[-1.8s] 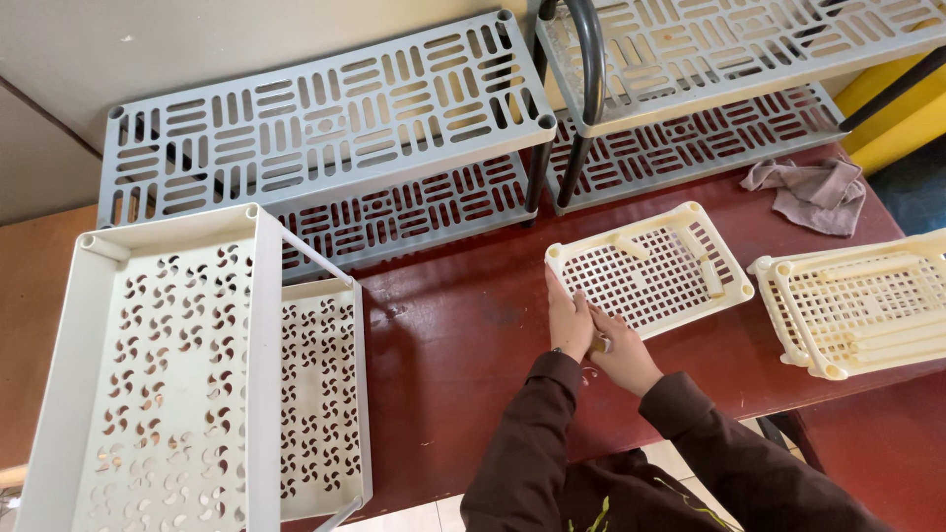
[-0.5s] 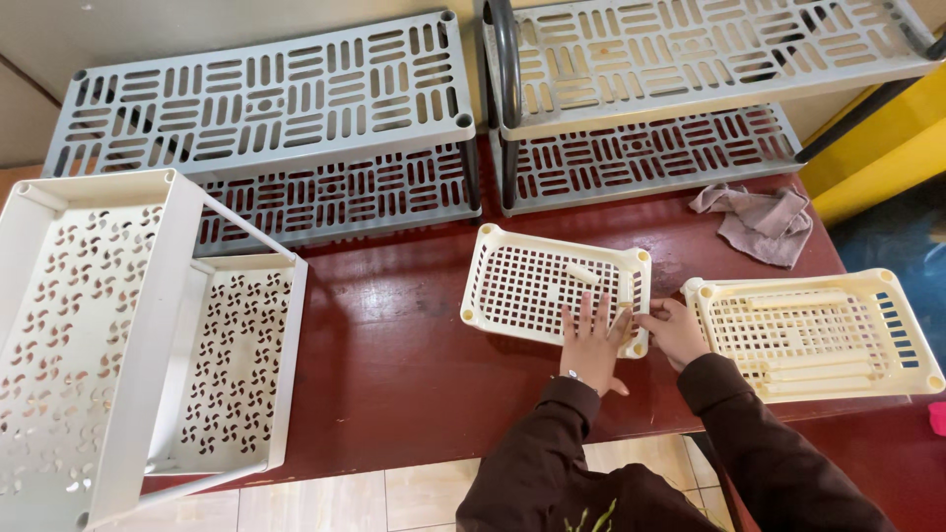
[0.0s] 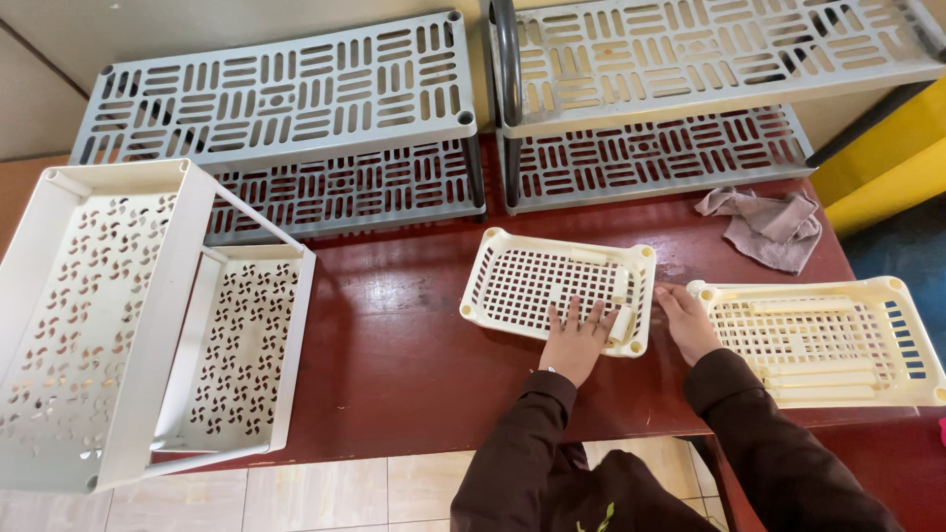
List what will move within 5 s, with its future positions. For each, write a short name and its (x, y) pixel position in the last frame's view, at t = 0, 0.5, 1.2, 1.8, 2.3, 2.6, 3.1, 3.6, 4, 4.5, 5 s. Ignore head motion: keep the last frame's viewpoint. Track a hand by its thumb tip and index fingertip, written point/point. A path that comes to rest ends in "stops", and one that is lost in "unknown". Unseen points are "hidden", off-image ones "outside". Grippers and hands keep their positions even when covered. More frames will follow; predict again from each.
cream plastic lattice basket with short pegs: (559, 291) (579, 289) (582, 279) (587, 274) (582, 274) (582, 274) (582, 273) (580, 275) (580, 272) (578, 275) (576, 280)
left hand: (595, 337)/(613, 305) (609, 342)/(634, 311) (600, 332)/(633, 301) (603, 327)/(637, 297) (601, 323)/(635, 291) (601, 324)/(633, 291) (599, 323)/(632, 290) (600, 323)/(631, 290) (599, 322)/(630, 291) (597, 324)/(626, 291) (594, 326)/(614, 302)
right hand: (660, 291)/(649, 287) (689, 260)/(675, 247) (694, 243)/(674, 241) (698, 241)/(679, 235) (696, 237)/(676, 235) (695, 240)/(674, 238) (695, 237)/(671, 234) (710, 229)/(672, 245) (688, 237)/(673, 228) (679, 231)/(668, 227) (671, 235)/(659, 232)

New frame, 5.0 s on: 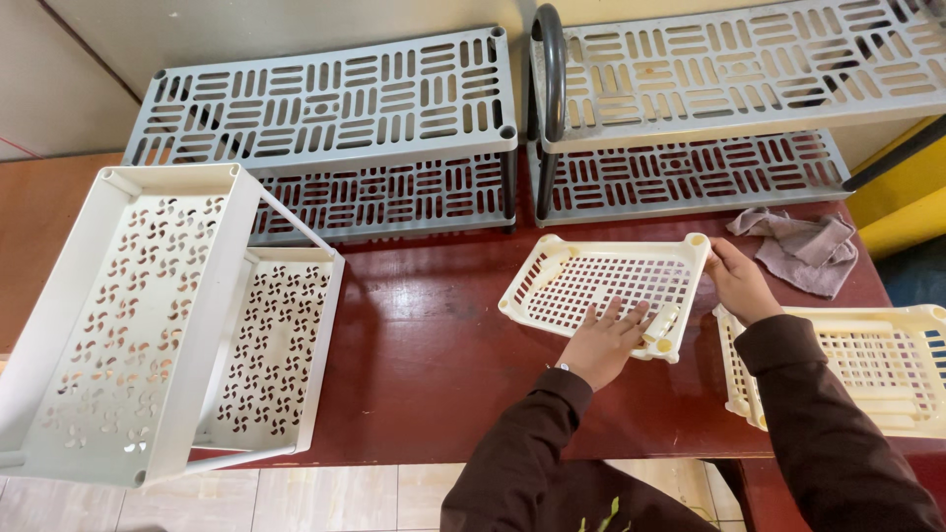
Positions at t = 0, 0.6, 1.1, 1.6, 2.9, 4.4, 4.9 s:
cream plastic lattice basket with short pegs: (606, 294) (606, 286) (605, 283) (602, 286) (606, 281) (733, 266) (850, 345)
left hand: (624, 341)/(646, 318) (624, 335)/(649, 310) (622, 332)/(652, 305) (624, 334)/(653, 305) (628, 330)/(660, 299) (678, 298)/(688, 265) (745, 342)/(720, 286)
right hand: (706, 253)/(693, 250) (701, 267)/(722, 256) (703, 271)/(724, 250) (705, 277)/(719, 256) (712, 273)/(720, 254) (834, 284)/(854, 260) outside

